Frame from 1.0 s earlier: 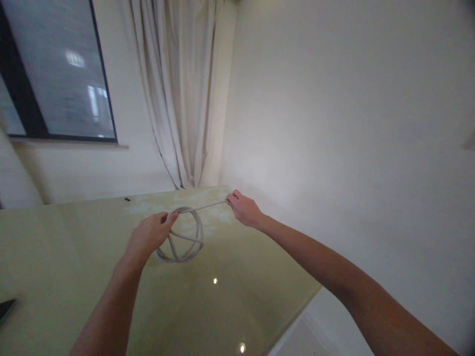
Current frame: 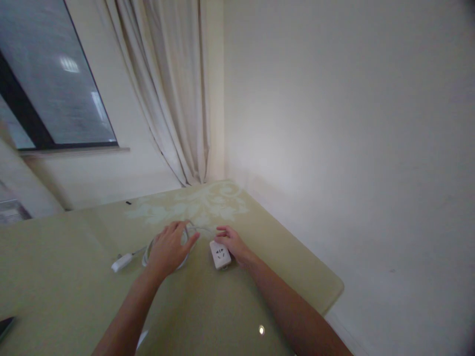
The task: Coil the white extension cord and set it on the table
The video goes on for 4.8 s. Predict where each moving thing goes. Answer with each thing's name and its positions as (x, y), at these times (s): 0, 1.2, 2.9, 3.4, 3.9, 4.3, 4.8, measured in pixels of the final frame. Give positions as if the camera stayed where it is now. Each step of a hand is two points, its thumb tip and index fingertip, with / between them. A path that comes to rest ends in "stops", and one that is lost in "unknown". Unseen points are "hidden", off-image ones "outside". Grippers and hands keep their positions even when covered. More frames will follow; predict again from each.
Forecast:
white extension cord with power strip: (186, 245) (127, 258) (107, 259) stops
left hand: (194, 234)/(186, 223) (160, 250)/(161, 230) (210, 253)/(217, 257) (211, 250)/(216, 259) (210, 250)/(216, 256) (195, 239)/(199, 238) (142, 249)/(133, 240)
right hand: (215, 239)/(216, 230) (204, 253)/(201, 247) (193, 283)/(184, 280) unknown

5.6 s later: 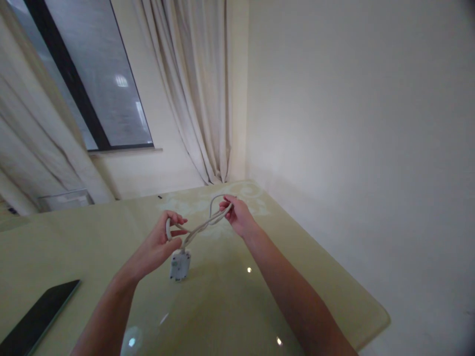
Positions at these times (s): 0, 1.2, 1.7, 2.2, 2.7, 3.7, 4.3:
white extension cord with power strip: (195, 235) (223, 209) (220, 202) (224, 215) (217, 214) (199, 238) (199, 228)
left hand: (184, 237)/(177, 224) (209, 233)/(209, 227) (193, 217)/(192, 216) (216, 249)/(220, 249) (214, 230)/(220, 234) (180, 206)/(180, 203) (171, 205)/(174, 207)
right hand: (225, 195)/(224, 198) (250, 175)/(250, 187) (258, 171)/(253, 175) (262, 169)/(256, 172) (235, 180)/(230, 185) (214, 198)/(207, 187) (234, 185)/(231, 183)

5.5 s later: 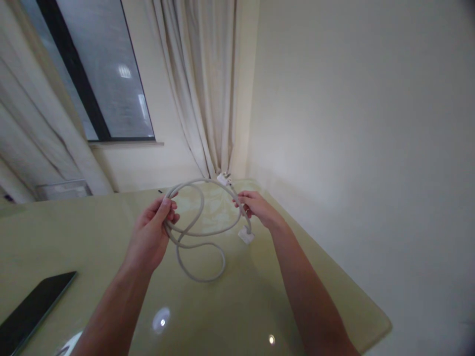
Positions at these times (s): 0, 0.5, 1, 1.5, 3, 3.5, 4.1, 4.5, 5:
white extension cord with power strip: (206, 223) (199, 222) (202, 225) (208, 218) (212, 230) (208, 234) (218, 227) (220, 232) (219, 245)
left hand: (173, 200)/(175, 197) (173, 200)/(175, 191) (183, 203)/(190, 197) (198, 212)/(198, 216) (203, 211)/(202, 221) (198, 211)/(198, 219) (190, 211)/(191, 217) (183, 212)/(187, 226) (195, 236)/(191, 232)
right hand: (237, 199)/(234, 202) (231, 213)/(234, 215) (232, 190)/(229, 191) (223, 188)/(220, 189) (234, 197)/(223, 192) (225, 195)/(229, 196) (267, 171)/(264, 172) (283, 167)/(281, 172) (268, 177)/(264, 179)

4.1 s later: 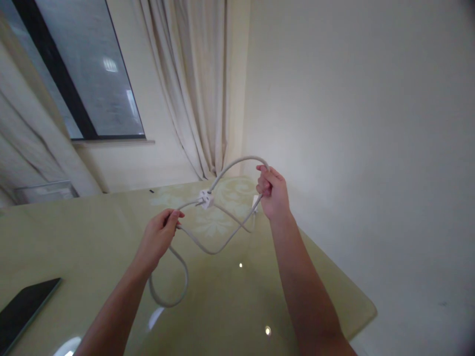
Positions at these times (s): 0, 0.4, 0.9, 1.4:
white extension cord with power strip: (212, 225) (214, 230) (213, 244) (221, 243)
left hand: (182, 210)/(184, 216) (175, 212)/(180, 226) (187, 236)/(184, 232) (187, 222)/(187, 220)
right hand: (260, 168)/(257, 169) (276, 164)/(274, 169) (262, 175)/(258, 176) unknown

